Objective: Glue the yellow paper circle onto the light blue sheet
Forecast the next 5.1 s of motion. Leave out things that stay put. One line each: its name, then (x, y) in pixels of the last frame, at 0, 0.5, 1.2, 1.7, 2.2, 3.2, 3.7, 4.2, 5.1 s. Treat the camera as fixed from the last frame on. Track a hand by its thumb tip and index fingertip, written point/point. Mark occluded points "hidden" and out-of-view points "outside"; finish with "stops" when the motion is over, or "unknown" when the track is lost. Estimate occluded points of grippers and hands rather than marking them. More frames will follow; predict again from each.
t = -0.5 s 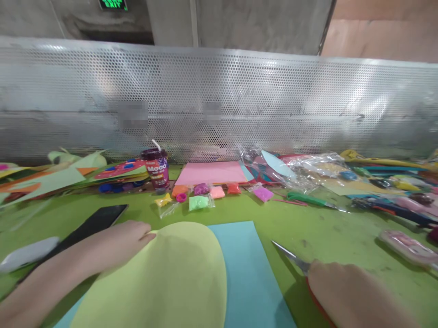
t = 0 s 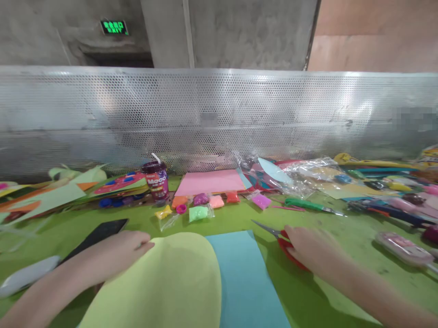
yellow paper circle: hidden (167, 287) (184, 280) (201, 200) (204, 193) (191, 203) (189, 200) stops
red-handled scissors: (282, 239) (281, 215) (260, 208) (246, 204) (247, 204) (238, 209) (238, 211) stops
right hand: (292, 242)/(290, 246) (273, 221)/(279, 207) unknown

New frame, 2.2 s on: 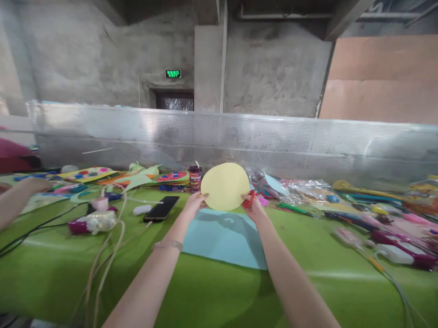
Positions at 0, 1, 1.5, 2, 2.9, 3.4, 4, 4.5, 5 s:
yellow paper circle: (225, 187) (216, 193) stops
red-handled scissors: (250, 197) (244, 202) stops
left hand: (207, 192)/(208, 192) (196, 189)/(195, 189) (194, 189)/(193, 189) stops
right hand: (245, 189)/(242, 189) (238, 200)/(238, 200) (236, 204)/(236, 204) stops

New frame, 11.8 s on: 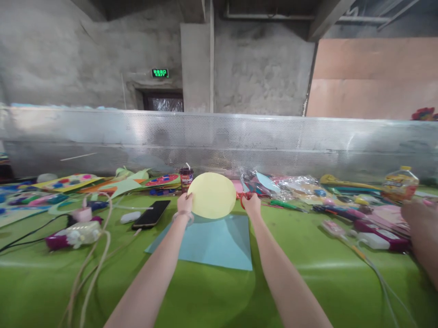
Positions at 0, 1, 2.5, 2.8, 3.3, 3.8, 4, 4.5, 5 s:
red-handled scissors: hidden (240, 196) hidden (235, 197) (247, 195) (247, 195) (245, 195) (249, 200) (248, 203)

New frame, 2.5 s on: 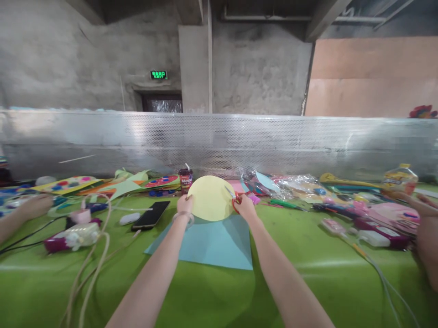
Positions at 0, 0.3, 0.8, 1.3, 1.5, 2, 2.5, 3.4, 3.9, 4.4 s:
red-handled scissors: hidden (235, 197) (246, 195) (247, 195) (245, 195) (248, 200) (247, 203) stops

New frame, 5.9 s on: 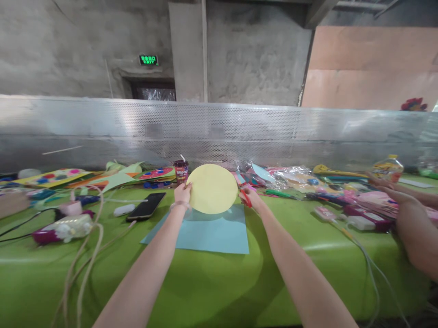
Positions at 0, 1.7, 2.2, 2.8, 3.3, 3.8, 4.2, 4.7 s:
yellow paper circle: (212, 189) hidden (213, 191) (211, 187) (210, 175) (222, 184) (217, 182) (215, 181)

